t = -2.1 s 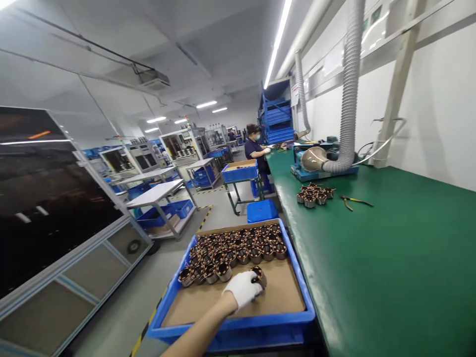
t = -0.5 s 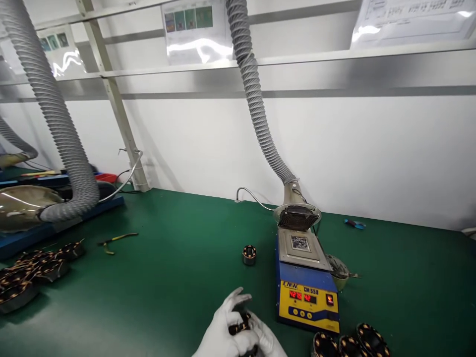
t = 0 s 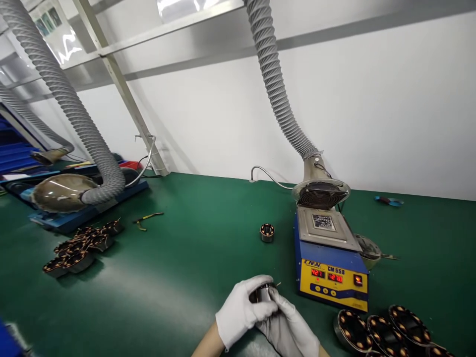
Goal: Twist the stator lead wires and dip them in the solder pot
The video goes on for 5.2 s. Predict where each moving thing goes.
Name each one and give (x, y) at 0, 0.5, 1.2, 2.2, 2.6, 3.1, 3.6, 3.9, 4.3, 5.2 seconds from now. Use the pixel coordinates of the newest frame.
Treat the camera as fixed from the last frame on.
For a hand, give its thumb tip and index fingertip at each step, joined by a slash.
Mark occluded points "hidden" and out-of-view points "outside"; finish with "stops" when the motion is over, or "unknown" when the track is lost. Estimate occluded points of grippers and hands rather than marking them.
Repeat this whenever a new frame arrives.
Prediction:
copper-wound stator with lead wires: (264, 298) (268, 300) (269, 300) (275, 301) (271, 303) (272, 303) (266, 310) (269, 299) (258, 309) (264, 302)
left hand: (271, 308)/(275, 282) (260, 277)/(266, 274) (272, 321)/(274, 282) (275, 334)/(274, 280) (263, 286)/(266, 279) (266, 281)/(264, 275) (268, 285)/(264, 279) (237, 261)/(240, 256) (260, 274)/(263, 273) (256, 273)/(251, 264)
right hand: (273, 290)/(264, 287) (273, 290)/(264, 287) (273, 288)/(261, 288) (279, 283)/(261, 287) (273, 284)/(257, 299) (274, 283)/(260, 295) (270, 292)/(260, 294) (252, 304)/(264, 283) (255, 312)/(259, 306) (258, 311)/(264, 277)

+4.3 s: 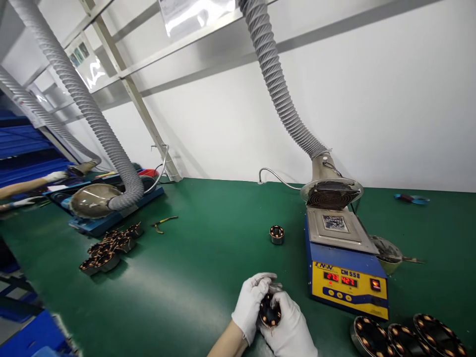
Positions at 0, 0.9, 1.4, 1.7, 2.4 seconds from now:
left hand: (270, 276)/(274, 275) (265, 275)/(261, 266) (270, 286)/(265, 279) (275, 288)/(273, 281) (243, 254)/(258, 270)
right hand: (266, 314)/(271, 308) (270, 314)/(275, 279) stops

